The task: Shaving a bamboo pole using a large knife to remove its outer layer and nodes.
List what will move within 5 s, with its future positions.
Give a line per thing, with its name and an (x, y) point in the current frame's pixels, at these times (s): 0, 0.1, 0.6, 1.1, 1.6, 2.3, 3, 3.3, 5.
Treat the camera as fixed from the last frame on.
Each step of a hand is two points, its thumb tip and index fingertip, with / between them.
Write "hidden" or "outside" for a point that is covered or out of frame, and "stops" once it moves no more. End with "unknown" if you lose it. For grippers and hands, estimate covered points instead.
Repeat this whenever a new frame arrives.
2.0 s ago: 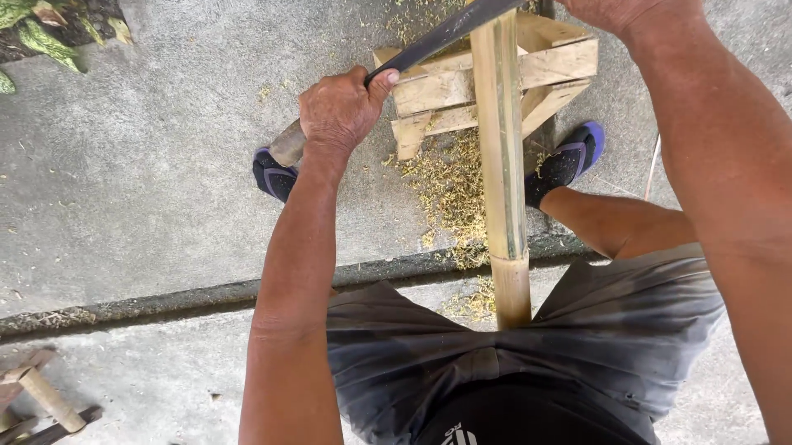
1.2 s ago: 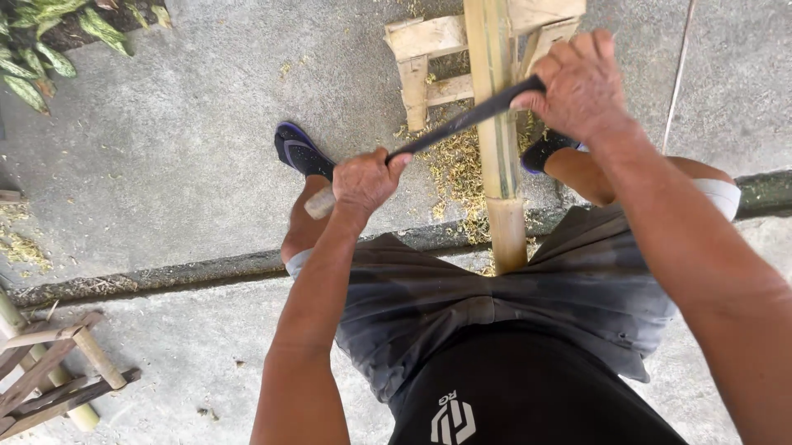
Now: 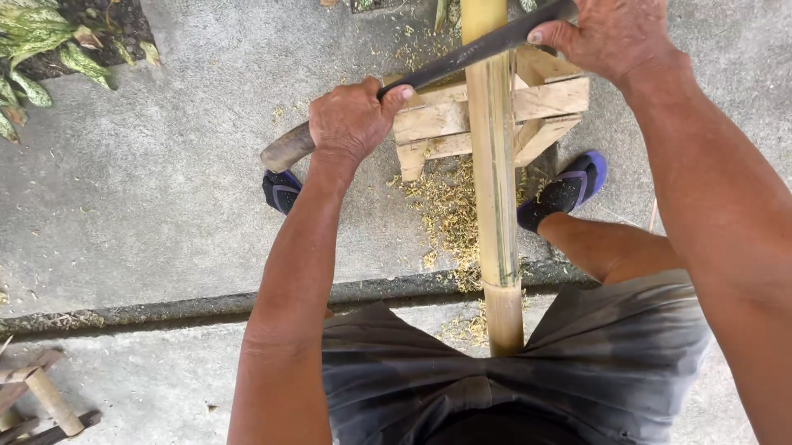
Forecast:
large knife with wooden handle: (436, 69) (437, 74) (452, 155) (449, 47) (455, 49) (468, 174) (416, 82) (441, 131) (466, 259)
left hand: (407, 90)/(374, 108) (409, 100)/(376, 116) (420, 175)/(388, 185) (421, 73)/(397, 82) (427, 73)/(396, 86) (436, 197)/(403, 205) (392, 114)/(366, 133) (410, 158)/(380, 172) (434, 268)/(400, 272)

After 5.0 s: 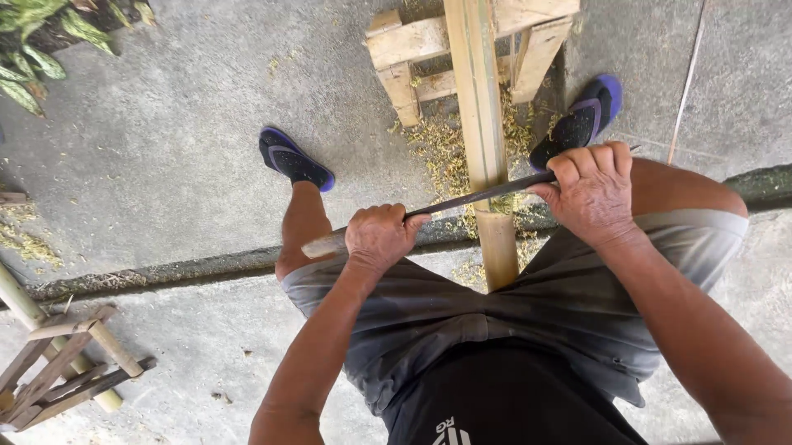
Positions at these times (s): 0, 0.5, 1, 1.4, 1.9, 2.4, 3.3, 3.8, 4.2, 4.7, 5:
large knife with wooden handle: (458, 201) (450, 115) (463, 182) (467, 202) (468, 177) (473, 187) (472, 188) (473, 194) (470, 193) (477, 198) (480, 192)
left hand: (427, 211)/(395, 221) (420, 143)/(388, 164) (440, 202)/(407, 212) (438, 205)/(408, 215) (443, 201)/(413, 206) (443, 208)/(413, 214) (446, 208)/(417, 216) (447, 207)/(417, 213) (448, 208)/(421, 214) (457, 214)/(428, 226) (459, 211)/(430, 217)
right hand: (526, 186)/(552, 156) (532, 93)/(554, 64) (540, 166)/(573, 138) (542, 182)/(573, 153) (547, 182)/(578, 156) (550, 187)/(575, 161) (541, 171)/(565, 147) (544, 181)/(567, 155) (546, 176)/(569, 146) (550, 183)/(572, 156) (552, 181)/(578, 152)

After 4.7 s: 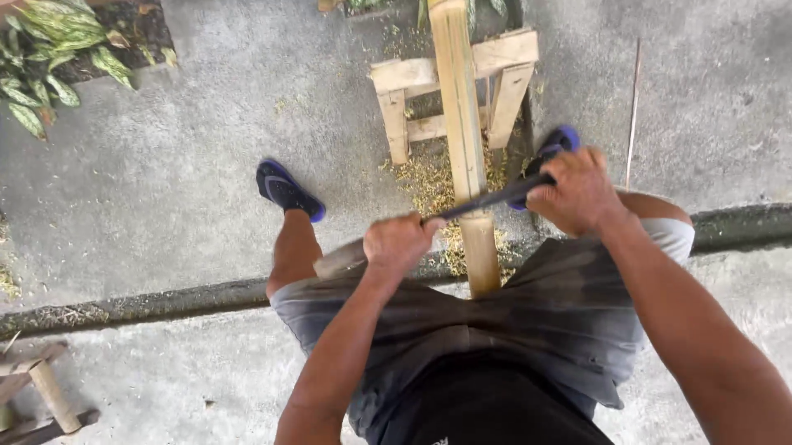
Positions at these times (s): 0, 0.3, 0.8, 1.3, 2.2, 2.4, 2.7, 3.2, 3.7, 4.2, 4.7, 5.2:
large knife with wooden handle: (460, 209) (463, 204) (467, 218) (452, 199) (382, 42) (384, 43) (384, 52) (399, 126) (411, 84) (409, 2) (425, 105) (405, 87)
left hand: (443, 220)/(415, 234) (444, 217)/(417, 226) (450, 224)/(421, 237) (432, 222)/(413, 234) (361, 66)/(349, 95) (363, 66)/(351, 93) (367, 77)/(355, 102) (375, 150)/(359, 172) (384, 104)/(363, 128) (385, 20)/(361, 41) (398, 125)/(374, 144) (378, 119)/(360, 144)
right hand: (525, 196)/(543, 176) (527, 196)/(548, 172) (533, 205)/(560, 192) (519, 187)/(537, 169) outside outside outside (455, 86)/(473, 54) (491, 54)/(516, 26) outside (504, 76)/(539, 56) (467, 48)/(491, 15)

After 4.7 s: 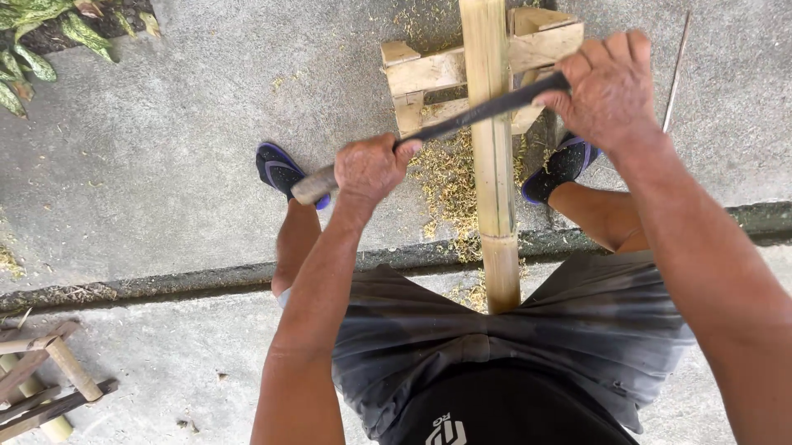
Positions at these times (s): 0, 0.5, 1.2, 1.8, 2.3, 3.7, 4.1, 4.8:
large knife with wooden handle: (448, 125) (427, 105) (422, 133) (427, 118) (425, 69) (435, 175) (424, 93) (432, 140)
left hand: (419, 146)/(391, 161) (397, 137)/(376, 160) (392, 157)/(370, 176) (394, 143)/(369, 166) (398, 97)/(373, 118) (402, 193)/(373, 210) (398, 118)/(370, 137) (401, 169)/(375, 186)
right hand: (536, 100)/(574, 79) (498, 68)/(526, 33) (497, 99)/(517, 68) (505, 84)/(531, 48) (508, 23)/(528, 12) (509, 158)/(531, 135) unknown

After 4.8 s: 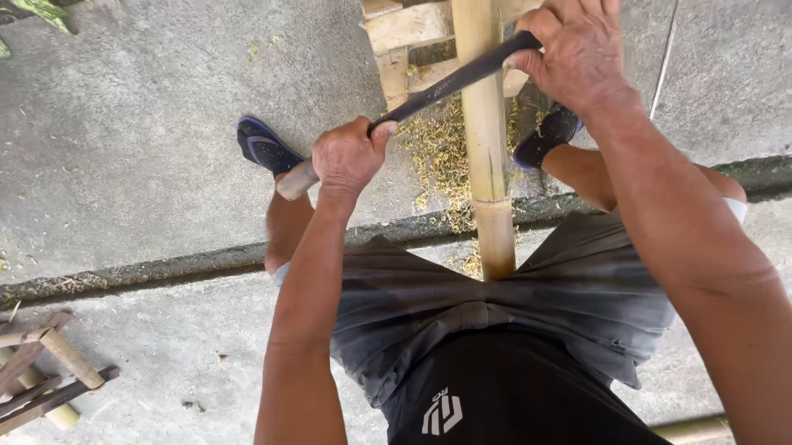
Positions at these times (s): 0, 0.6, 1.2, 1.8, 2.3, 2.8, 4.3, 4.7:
large knife with wooden handle: (428, 95) (435, 134) (438, 140) (443, 170) (433, 182) (424, 186) (468, 142) (472, 143)
left hand: (395, 128)/(367, 149) (403, 157)/(378, 169) (406, 163)/(380, 176) (413, 190)/(387, 200) (401, 194)/(376, 203) (390, 196)/(367, 200) (439, 171)/(411, 180) (442, 162)/(413, 172)
right hand: (511, 69)/(528, 50) (512, 113)/(535, 88) (517, 117)/(536, 100) (513, 152)/(535, 131) (502, 159)/(525, 136) (492, 168)/(511, 144) (555, 136)/(577, 127) (567, 133)/(582, 120)

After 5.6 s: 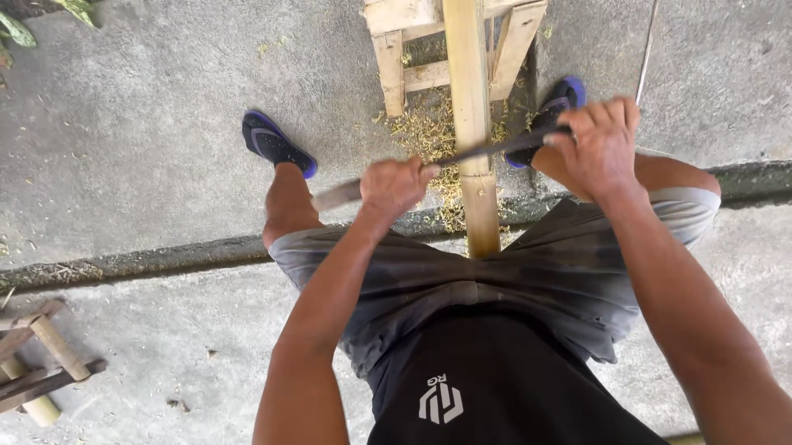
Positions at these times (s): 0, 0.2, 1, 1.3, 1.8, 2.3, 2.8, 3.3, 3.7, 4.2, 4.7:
large knife with wooden handle: (470, 153) (470, 154) (474, 163) (479, 160) (486, 166) (498, 181) (487, 169) (473, 161) (407, 81) (317, 75) (334, 57)
left hand: (438, 166)/(409, 177) (438, 164)/(414, 170) (443, 174)/(418, 185) (446, 173)/(420, 182) (461, 181)/(435, 188) (474, 193)/(448, 199) (457, 175)/(432, 186) (435, 172)/(416, 178) (391, 151)/(395, 172) (329, 129)/(344, 149) (345, 123)/(358, 140)
right hand: (545, 136)/(564, 121) (546, 135)/(561, 122) (551, 143)/(563, 130) (553, 141)/(562, 129) (553, 147)/(559, 133) (566, 161)/(565, 148) (565, 153)/(570, 142) (553, 142)/(559, 125) (456, 194)/(492, 146) outside outside

